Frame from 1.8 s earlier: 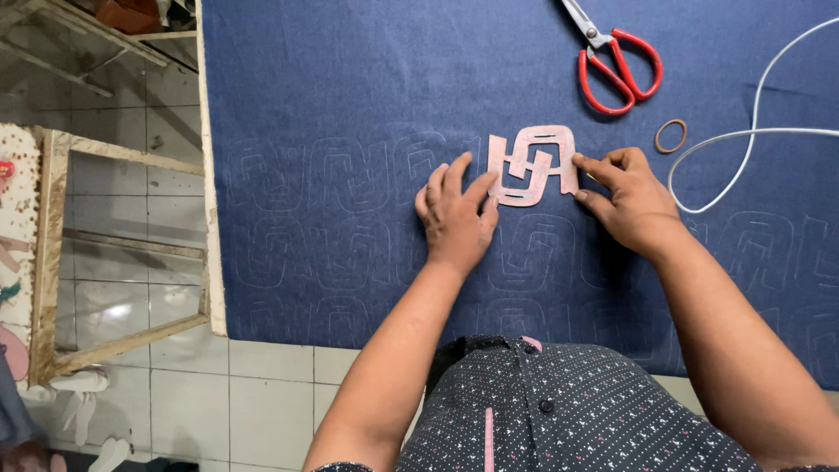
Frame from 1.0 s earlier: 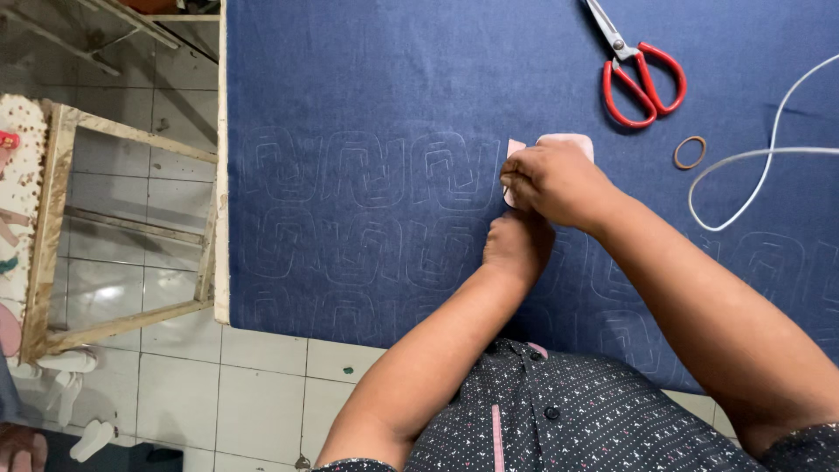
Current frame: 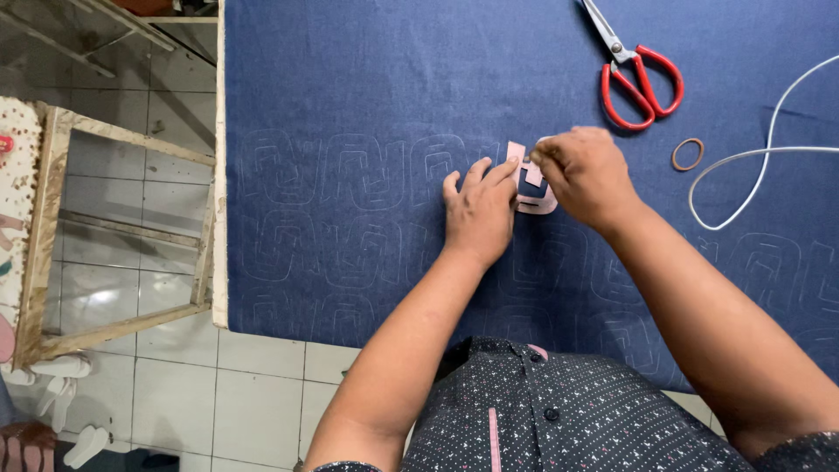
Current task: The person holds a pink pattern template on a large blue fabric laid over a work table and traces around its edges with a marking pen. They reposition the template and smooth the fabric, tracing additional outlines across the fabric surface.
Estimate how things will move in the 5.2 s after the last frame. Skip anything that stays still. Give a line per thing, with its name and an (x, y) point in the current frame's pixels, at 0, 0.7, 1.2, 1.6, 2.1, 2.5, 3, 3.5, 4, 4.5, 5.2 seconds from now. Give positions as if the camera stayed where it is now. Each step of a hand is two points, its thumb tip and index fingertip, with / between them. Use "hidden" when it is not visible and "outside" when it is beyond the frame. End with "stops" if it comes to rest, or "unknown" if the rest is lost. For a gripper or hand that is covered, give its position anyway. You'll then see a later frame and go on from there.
small thin marking pen: (534, 157) (557, 172) (565, 158) (583, 157) (578, 185) (576, 190) (565, 206) (513, 198) (536, 201) (570, 167) (537, 172)
left hand: (512, 197)/(516, 186) (513, 200)/(517, 185) (511, 201)/(533, 179) (512, 201)/(533, 180) (511, 201)/(526, 174) (512, 204)/(517, 187) (512, 203)/(518, 188) (517, 214)/(514, 188) (519, 206)/(515, 187) stops
right hand: (536, 158)/(539, 157) (561, 178)/(564, 176) (566, 160)/(571, 160) (584, 159)/(587, 161) (585, 187)/(591, 183) (580, 197)/(584, 191) (564, 213)/(570, 208) (519, 204)/(517, 198) (540, 204)/(543, 200) (573, 173)/(575, 167) (543, 167)/(546, 165)

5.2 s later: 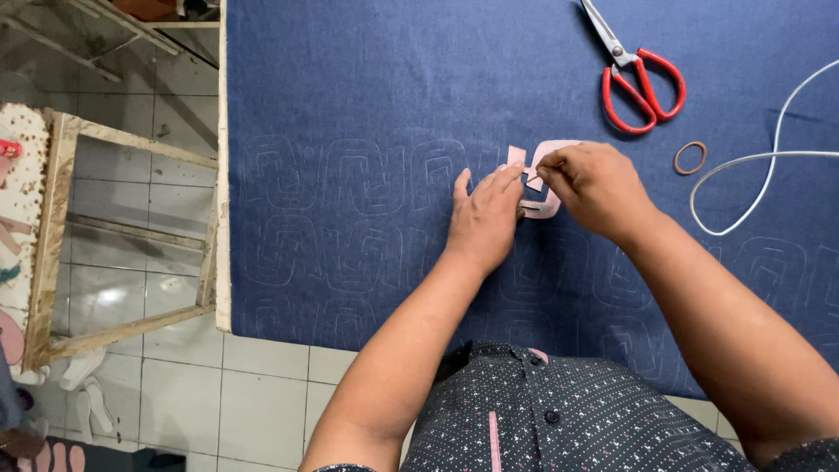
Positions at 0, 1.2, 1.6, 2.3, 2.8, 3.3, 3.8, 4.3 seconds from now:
small thin marking pen: (536, 177) (604, 206) (600, 210) (590, 180) (557, 159) (554, 187) (538, 189) (575, 149)
left hand: (518, 207)/(520, 191) (530, 209)/(552, 186) (527, 210)/(553, 186) (526, 208)/(553, 187) (525, 208)/(550, 190) (512, 203)/(533, 170) (518, 208)/(533, 167) (517, 202)/(539, 178)
right hand: (543, 172)/(546, 170) (609, 213)/(612, 207) (602, 214)/(606, 208) (596, 181)/(601, 177) (562, 166)/(565, 161) (560, 197)/(562, 190) (549, 197)/(547, 190) (580, 155)/(583, 149)

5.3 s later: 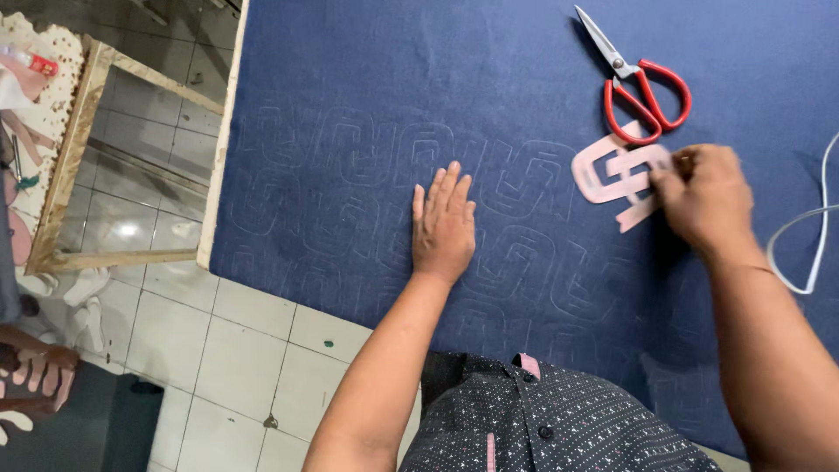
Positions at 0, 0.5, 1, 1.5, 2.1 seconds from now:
pink pattern template: (621, 176) (630, 203) (686, 213) (643, 234) (640, 202)
left hand: (470, 206)/(465, 178) (470, 205)/(466, 180) (464, 205)/(447, 179) (462, 206)/(456, 190) (580, 241)/(574, 198)
right hand: (656, 171)/(679, 166) (663, 214)/(670, 200) (741, 222)/(740, 218) (685, 249)/(683, 234) (676, 250)/(691, 229)

